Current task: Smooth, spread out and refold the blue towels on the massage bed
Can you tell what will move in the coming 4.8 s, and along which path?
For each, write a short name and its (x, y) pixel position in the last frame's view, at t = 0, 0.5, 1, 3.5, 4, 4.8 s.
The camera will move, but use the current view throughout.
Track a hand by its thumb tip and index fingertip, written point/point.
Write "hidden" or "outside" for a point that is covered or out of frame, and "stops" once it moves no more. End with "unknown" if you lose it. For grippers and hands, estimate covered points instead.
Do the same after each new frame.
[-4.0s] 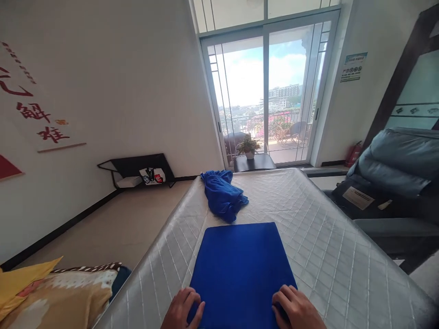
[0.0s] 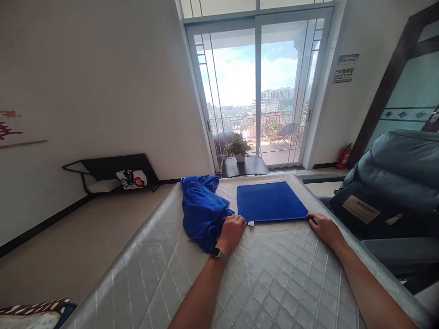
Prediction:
long blue towel: hidden (208, 210) (207, 212) outside outside (255, 320)
left hand: (246, 223)/(245, 224) (226, 218)/(220, 216) (212, 216)/(210, 218) (101, 289)/(127, 266) unknown

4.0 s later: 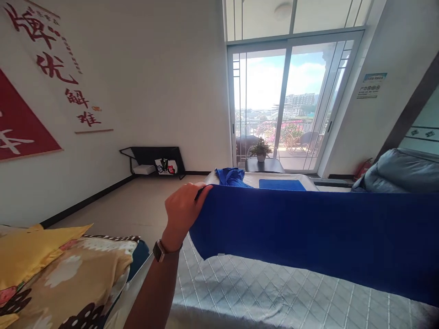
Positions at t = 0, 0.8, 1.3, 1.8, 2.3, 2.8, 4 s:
long blue towel: (312, 233) (269, 257) (260, 257) stops
left hand: (209, 189)/(203, 187) (217, 214)/(215, 218) (214, 220)/(216, 218) (203, 272)/(202, 253) (225, 250)/(227, 236) (255, 229)/(255, 220) (205, 224)/(204, 215)

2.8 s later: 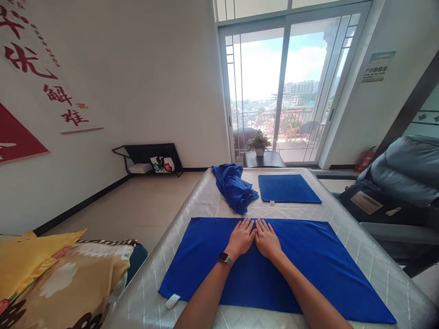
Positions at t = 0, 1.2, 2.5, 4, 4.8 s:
left hand: (255, 233)/(255, 222) (201, 228)/(200, 218) (260, 229)/(260, 221) (259, 246)/(258, 230) (191, 258)/(187, 242)
right hand: (255, 234)/(255, 222) (320, 236)/(321, 226) (254, 235)/(252, 223) (258, 244)/(258, 231) (336, 260)/(336, 246)

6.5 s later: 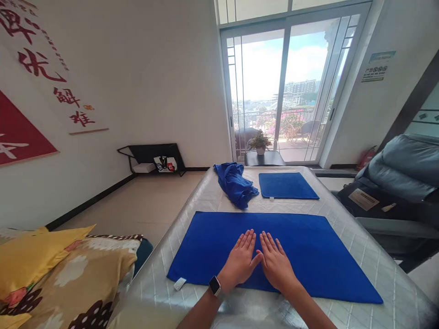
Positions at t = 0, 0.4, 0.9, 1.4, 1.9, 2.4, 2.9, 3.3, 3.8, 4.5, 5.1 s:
left hand: (261, 257)/(258, 236) (249, 256)/(245, 237) (191, 258)/(184, 242) (252, 240)/(249, 224) (251, 238)/(247, 223) (203, 231)/(196, 221) (257, 221)/(254, 213) (258, 225)/(256, 214) (208, 219)/(205, 212) stops
right hand: (258, 252)/(259, 237) (265, 254)/(268, 238) (341, 268)/(338, 253) (264, 234)/(265, 222) (262, 235)/(265, 223) (322, 239)/(324, 228) (258, 222)/(258, 214) (257, 224)/(256, 215) (318, 227)/(318, 218) (315, 227)/(315, 217) (249, 226)/(251, 215)

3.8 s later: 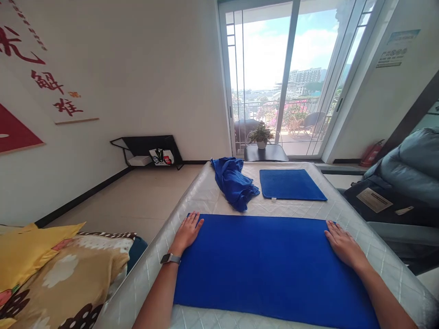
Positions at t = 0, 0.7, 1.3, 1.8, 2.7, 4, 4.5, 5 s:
left hand: (202, 221)/(199, 212) (203, 221)/(198, 212) (202, 220)/(198, 212) (200, 222)/(197, 213) (202, 220)/(198, 212) (201, 220)/(198, 212) (249, 225)/(248, 215) (255, 230)/(252, 217)
right hand: (326, 233)/(325, 222) (322, 234)/(322, 221) (248, 231)/(251, 218) (316, 230)/(313, 219) (290, 229)/(288, 216) (322, 233)/(322, 221) (287, 229)/(285, 217) (261, 231)/(261, 218)

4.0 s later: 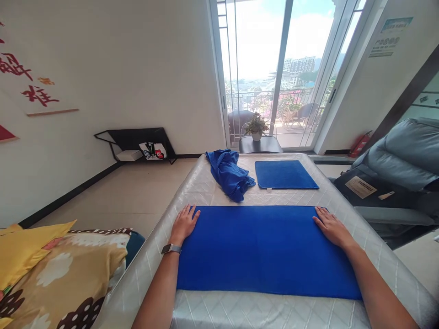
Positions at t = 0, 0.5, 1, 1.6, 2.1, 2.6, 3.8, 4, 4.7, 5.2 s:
left hand: (199, 212)/(195, 204) (246, 215)/(245, 206) (253, 219)/(249, 207) (198, 213)/(192, 205) (245, 222)/(241, 208) (234, 231)/(228, 216) (229, 259)/(224, 237) (188, 260)/(179, 242) (265, 284)/(261, 255) (180, 271)/(170, 254)
right hand: (314, 219)/(315, 208) (283, 216)/(281, 205) (258, 219)/(258, 208) (311, 215)/(314, 206) (268, 223)/(268, 210) (280, 230)/(281, 217) (291, 251)/(294, 233) (326, 259)/(327, 241) (255, 277)/(256, 254) (340, 278)/(336, 257)

